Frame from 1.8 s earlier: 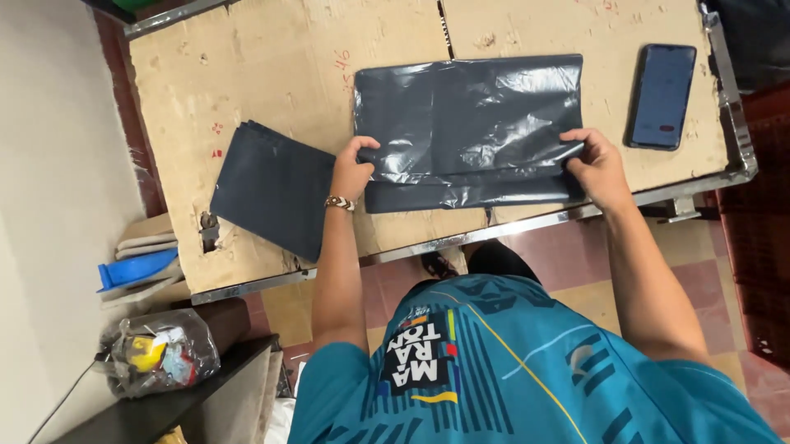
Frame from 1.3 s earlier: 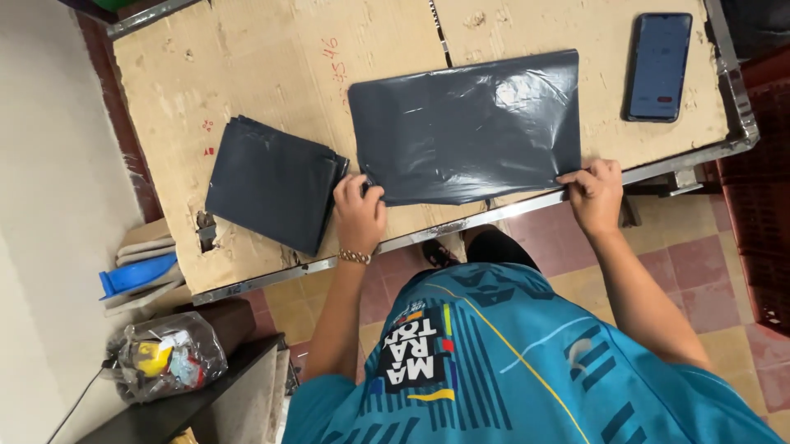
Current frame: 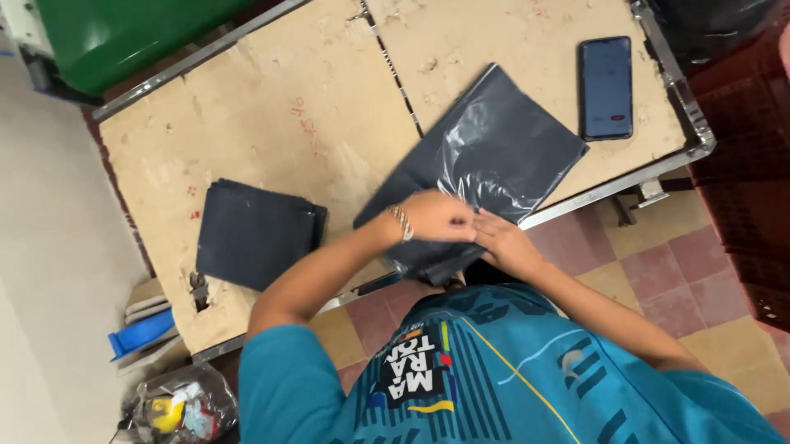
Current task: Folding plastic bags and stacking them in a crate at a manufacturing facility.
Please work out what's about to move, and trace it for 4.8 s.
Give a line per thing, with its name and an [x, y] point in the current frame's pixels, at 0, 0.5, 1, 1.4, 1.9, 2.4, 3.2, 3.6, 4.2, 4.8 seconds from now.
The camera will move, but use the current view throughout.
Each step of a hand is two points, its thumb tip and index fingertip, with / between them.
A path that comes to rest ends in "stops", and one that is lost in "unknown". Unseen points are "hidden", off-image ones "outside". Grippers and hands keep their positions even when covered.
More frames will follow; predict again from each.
black plastic bag bundle: [481, 166] [512, 147] [501, 168] [244, 232] [244, 236] [249, 235] [650, 232] outside outside outside
folded black plastic bag bundle: [257, 234] [257, 234] [257, 234] [257, 236] [258, 238] [258, 240] [625, 230] outside hidden hidden
left hand: [470, 227]/[459, 226] [461, 125]/[439, 131] [425, 170]/[424, 174] [176, 248]/[164, 250] [183, 234]/[170, 232] [215, 223]/[183, 213] [630, 205]/[608, 137] outside outside outside
right hand: [467, 248]/[461, 230] [548, 196]/[537, 199] [509, 200]/[510, 183] [296, 246]/[296, 224] [283, 249]/[290, 223] [270, 311]/[235, 283] [748, 266]/[757, 267] outside outside outside

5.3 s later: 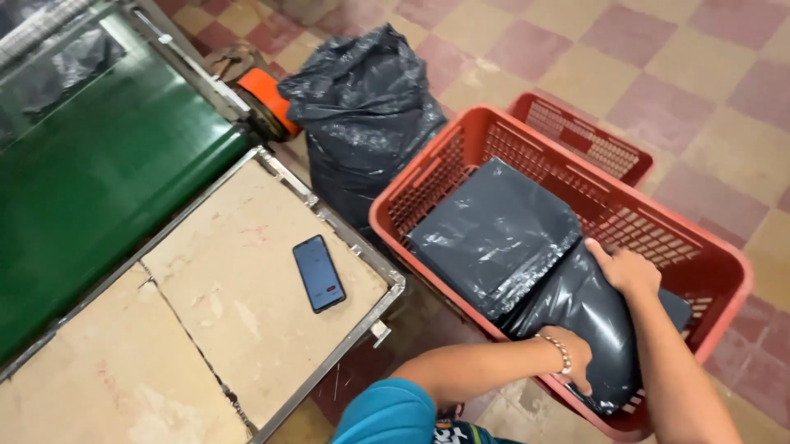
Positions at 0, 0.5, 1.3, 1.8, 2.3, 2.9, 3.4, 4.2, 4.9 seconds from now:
black plastic bag bundle: [592, 323] [569, 314] hidden hidden hidden hidden hidden hidden hidden
black plastic bag bundle: hidden outside outside outside [12, 297] outside outside [52, 422] [57, 440]
black plastic bag bundle: hidden [42, 109] [42, 109] [42, 109] [139, 186] [189, 324] stops
left hand: [593, 398]/[560, 385] [382, 407]/[370, 412] outside outside/[27, 376] outside/[9, 358] outside outside outside outside
right hand: [586, 237]/[596, 257] [594, 227]/[597, 235] [168, 354]/[170, 350] [154, 266]/[161, 267] [145, 216]/[173, 223] outside outside [125, 433]/[139, 401] [130, 420]/[128, 385]

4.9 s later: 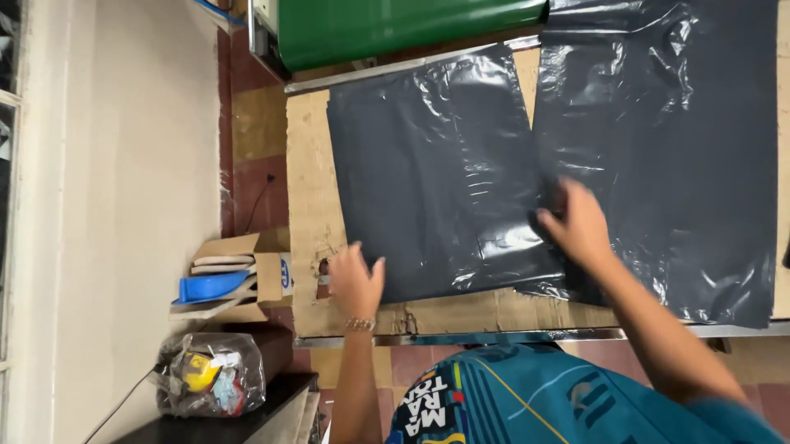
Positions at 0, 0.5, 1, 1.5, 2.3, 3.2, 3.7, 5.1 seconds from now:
black plastic bag bundle: [438, 175] [443, 172] [438, 169] [448, 238] [439, 244] [454, 252] [408, 263] [398, 263]
black plastic bag bundle: [667, 160] [667, 160] [667, 160] [667, 160] [667, 160] [667, 160] [651, 188] [685, 258]
left hand: [384, 265]/[362, 248] [468, 179]/[452, 148] [401, 155]/[428, 167] [353, 200]/[350, 198] [397, 294]/[371, 257] [396, 248]/[386, 240] [381, 252]/[363, 240] [606, 338]/[601, 298]
right hand: [538, 217]/[558, 182] [490, 101]/[526, 89] [486, 105]/[510, 66] [534, 248]/[534, 246] [486, 222]/[502, 187] [492, 289]/[485, 287] [702, 288]/[727, 288] outside

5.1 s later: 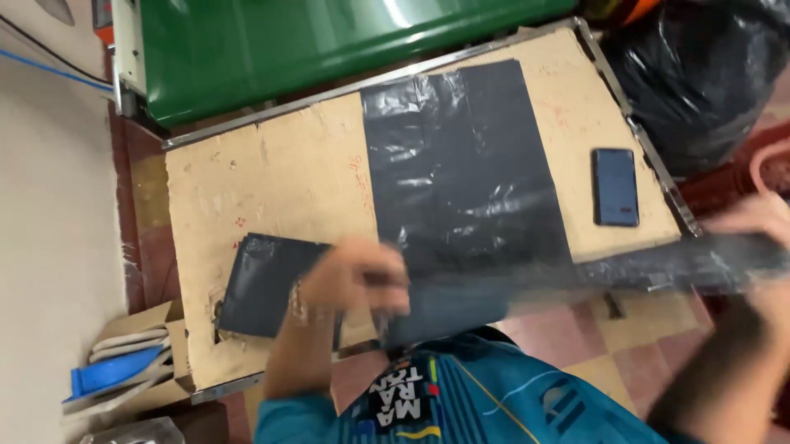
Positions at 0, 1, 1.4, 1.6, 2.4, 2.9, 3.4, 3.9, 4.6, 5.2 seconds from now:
black plastic bag bundle: [469, 216] [461, 168] [467, 171] [467, 208] [470, 209] [513, 223] [520, 222] [481, 267] [295, 277] [276, 275]
left hand: [401, 285]/[398, 255] [398, 185]/[388, 174] [389, 134]/[426, 145] [350, 158]/[376, 159] [430, 278]/[426, 282] [467, 165]/[465, 197] [480, 190]/[466, 179] [369, 290]/[372, 294] [227, 280]/[217, 287] [259, 290]/[228, 270]
right hand: [691, 202]/[690, 195] [498, 85]/[503, 60] [521, 96]/[521, 88] [541, 202]/[545, 202] [452, 282]/[446, 246] [532, 272]/[520, 277] [537, 256]/[531, 262] [478, 281]/[480, 271] [316, 299]/[318, 292] [288, 361]/[259, 342]

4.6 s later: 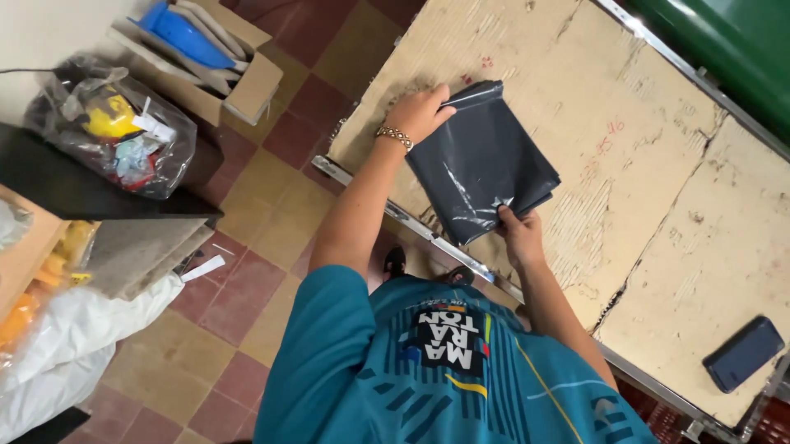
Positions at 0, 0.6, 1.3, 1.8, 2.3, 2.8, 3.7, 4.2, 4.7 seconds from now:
black plastic bag bundle: [479, 158] [483, 155] [483, 177] [778, 406] outside hidden hidden hidden hidden
black plastic bag bundle: [481, 163] [487, 146] [499, 175] outside outside outside outside outside hidden
left hand: [453, 109]/[439, 104] [467, 147]/[470, 104] [508, 132]/[503, 104] outside outside outside outside outside [653, 414]/[645, 406]
right hand: [500, 204]/[504, 200] [431, 224]/[434, 188] [518, 210]/[567, 170] outside outside outside outside outside outside/[779, 437]

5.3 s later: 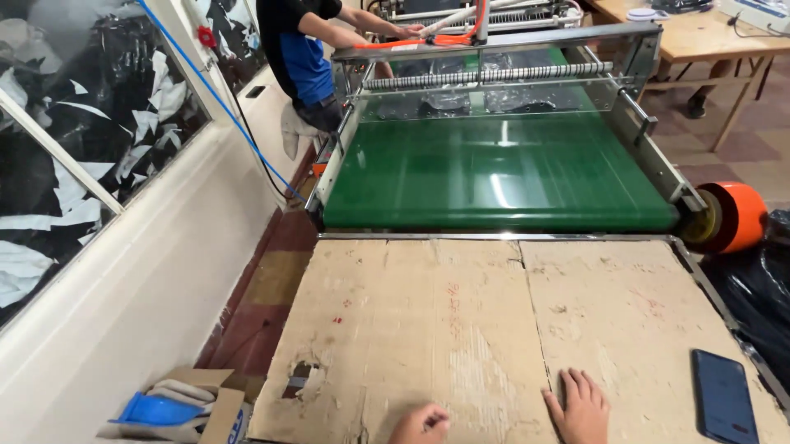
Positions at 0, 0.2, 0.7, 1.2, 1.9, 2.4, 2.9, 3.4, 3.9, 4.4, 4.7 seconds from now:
black plastic bag bundle: [422, 99] [422, 99] [422, 99] [422, 99] [422, 99] [414, 192] [389, 352] [392, 296] [405, 299] [405, 303] [403, 305]
black plastic bag bundle: [525, 95] [525, 95] [525, 95] [525, 95] [525, 95] [564, 193] [542, 290] stops
left hand: [447, 421]/[447, 421] [420, 373]/[421, 374] [415, 369]/[409, 376] [408, 308]/[411, 318] [409, 223]/[419, 231] [395, 244]/[396, 259] outside/[339, 443] [366, 254]/[366, 247] [318, 377]/[313, 383] [317, 370]/[319, 369] [319, 368]/[323, 370]
right hand: [544, 392]/[564, 372] [545, 390]/[564, 372] [545, 390]/[563, 372] [571, 321]/[573, 317] [571, 241]/[563, 242] [568, 276]/[567, 283] [510, 437]/[519, 412] [478, 344]/[483, 339] [484, 355]/[501, 344] [475, 375]/[490, 372] [477, 370]/[485, 372]

